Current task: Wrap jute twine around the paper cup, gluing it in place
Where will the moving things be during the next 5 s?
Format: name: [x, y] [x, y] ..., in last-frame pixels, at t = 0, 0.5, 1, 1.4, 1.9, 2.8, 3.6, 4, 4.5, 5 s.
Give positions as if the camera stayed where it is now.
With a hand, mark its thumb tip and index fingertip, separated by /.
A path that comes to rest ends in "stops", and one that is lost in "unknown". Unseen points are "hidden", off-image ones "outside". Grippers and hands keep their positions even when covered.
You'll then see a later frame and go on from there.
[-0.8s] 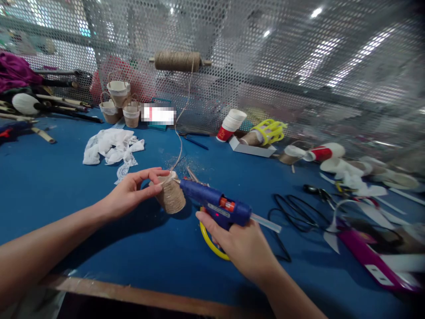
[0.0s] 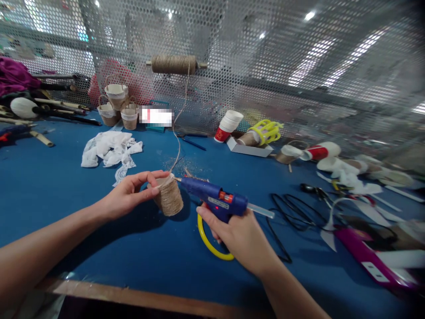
blue hot glue gun: [217, 198] [219, 199] [217, 204] [219, 201] [217, 195] [216, 205] [218, 198] [215, 195] [231, 174] [231, 174]
right hand: [200, 206]/[201, 212] [200, 206]/[203, 215] [196, 212]/[200, 219] [199, 208]/[204, 219] [200, 202]/[204, 210] [195, 213]/[201, 220] [200, 206]/[205, 214] [199, 201]/[202, 210] [217, 183]/[217, 182] [222, 177]/[227, 190]

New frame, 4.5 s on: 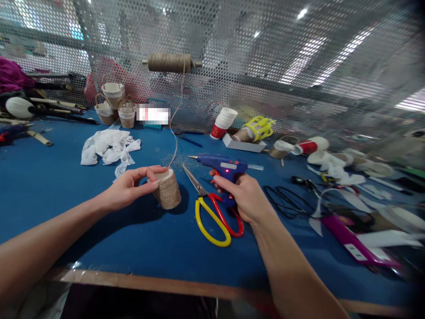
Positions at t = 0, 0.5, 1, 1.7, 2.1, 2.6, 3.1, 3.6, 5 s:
twine-wrapped paper cup: [167, 189] [166, 192] [166, 194] [160, 204] [161, 214] [161, 217] [160, 218] [157, 219] [165, 218]
blue hot glue gun: [226, 167] [226, 169] [225, 172] [222, 176] stops
strand of jute twine: [175, 138] [175, 138] [173, 137] [186, 144] [193, 147] [194, 150] [194, 149] [192, 148] [189, 147]
left hand: [159, 183]/[153, 188] [158, 186]/[153, 189] [159, 188]/[155, 191] [158, 186]/[154, 191] [159, 194]/[156, 198] [157, 195]/[155, 198] [151, 193]/[151, 197] [148, 188]/[147, 193] [164, 201]/[160, 202]
right hand: [213, 176]/[213, 175] [218, 171]/[223, 183] [174, 169]/[165, 172] [176, 181]/[179, 189] [181, 193]/[187, 202] [181, 194]/[187, 205] [182, 192]/[187, 201] [182, 194]/[190, 200] [179, 200]/[178, 192]

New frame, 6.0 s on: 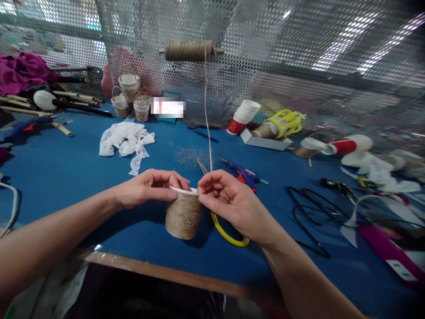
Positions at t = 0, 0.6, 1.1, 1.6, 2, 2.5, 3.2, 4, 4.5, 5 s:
twine-wrapped paper cup: [184, 214] [182, 211] [182, 212] [182, 213] [181, 213] [182, 208] [182, 208] [184, 190] stops
blue hot glue gun: [244, 175] [244, 175] [244, 175] [244, 175] [244, 175] [244, 175] [244, 173] [244, 171] [253, 174] [231, 194]
strand of jute twine: [209, 142] [209, 142] [209, 143] [208, 143] [208, 144] [211, 143] [188, 134] stops
left hand: [179, 194]/[179, 195] [185, 201]/[179, 195] [184, 201]/[179, 200] [183, 201]/[179, 200] [187, 203]/[181, 200] [187, 194]/[179, 195] [183, 196]/[177, 198] [178, 183]/[171, 184] stops
right hand: [201, 196]/[201, 187] [198, 196]/[198, 187] [194, 198]/[194, 191] [194, 198]/[194, 192] [193, 197]/[193, 191] [194, 191]/[191, 190] [223, 166]/[220, 165] [249, 179]/[248, 182] [228, 187]/[222, 189] [217, 205]/[209, 200]

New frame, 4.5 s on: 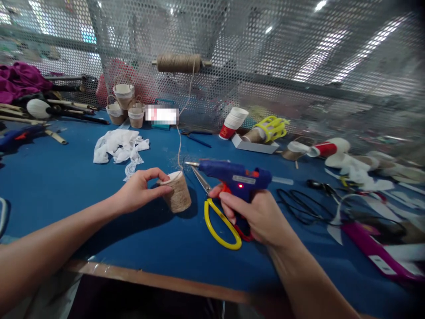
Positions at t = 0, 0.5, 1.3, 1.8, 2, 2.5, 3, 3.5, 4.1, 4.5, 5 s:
blue hot glue gun: [239, 178] [222, 198] [221, 199] [220, 200] [218, 202] [219, 201] [222, 198] [221, 202] [225, 192] [226, 194] [226, 196]
left hand: [170, 187]/[166, 187] [172, 188]/[166, 190] [171, 189]/[162, 190] [172, 189]/[163, 190] [172, 190]/[163, 189] [172, 190]/[163, 189] [172, 190]/[163, 191] [172, 191]/[163, 191] [171, 192]/[162, 192] stops
right hand: [218, 191]/[213, 193] [209, 208]/[202, 204] [216, 211]/[199, 206] [218, 214]/[197, 208] [218, 215]/[197, 208] [218, 216]/[197, 208] [217, 214]/[201, 208] [212, 212]/[207, 209] [212, 200]/[215, 212] [213, 201]/[211, 206] [211, 202]/[214, 212]

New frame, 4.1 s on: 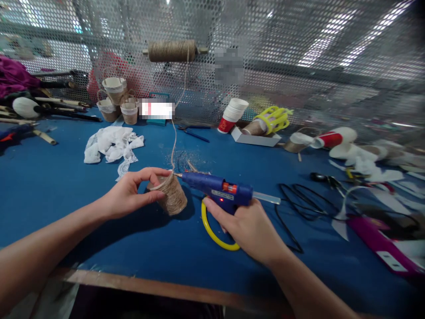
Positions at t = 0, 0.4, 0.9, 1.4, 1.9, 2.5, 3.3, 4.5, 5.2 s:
twine-wrapped paper cup: [170, 195] [171, 195] [170, 195] [170, 195] [169, 196] [169, 196] [170, 195] [170, 194] [166, 207]
blue hot glue gun: [222, 191] [223, 193] [223, 194] [221, 200] [213, 207] [212, 208] [222, 193] [228, 169] [236, 174]
strand of jute twine: [175, 136] [175, 136] [175, 136] [175, 136] [175, 136] [175, 136] [175, 136] [175, 136] [193, 142]
right hand: [208, 199]/[211, 212] [209, 200]/[207, 205] [207, 201]/[211, 212] [204, 208]/[205, 210] [200, 214]/[198, 219] [199, 208]/[197, 215] [214, 205]/[202, 199] [233, 168]/[231, 176] [183, 192]/[182, 190]

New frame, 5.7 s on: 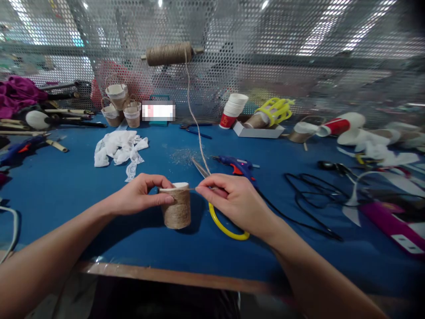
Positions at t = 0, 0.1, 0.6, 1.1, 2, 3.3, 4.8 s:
twine-wrapped paper cup: [176, 206] [176, 207] [179, 212] [183, 217] [178, 208] [169, 200] [172, 193]
blue hot glue gun: [239, 167] [239, 167] [239, 167] [239, 167] [239, 167] [239, 167] [235, 156]
strand of jute twine: [201, 144] [201, 145] [202, 144] [199, 143] [194, 144] [174, 148] [171, 146]
left hand: [173, 198]/[170, 200] [173, 199]/[171, 201] [174, 199]/[170, 201] [173, 201]/[169, 204] [180, 194]/[178, 196] [168, 181]/[164, 185] [170, 181]/[165, 184]
right hand: [198, 188]/[198, 194] [198, 188]/[198, 194] [198, 188]/[203, 197] [197, 191]/[194, 195] [191, 189]/[184, 192] [204, 186]/[194, 177] [216, 171]/[218, 175]

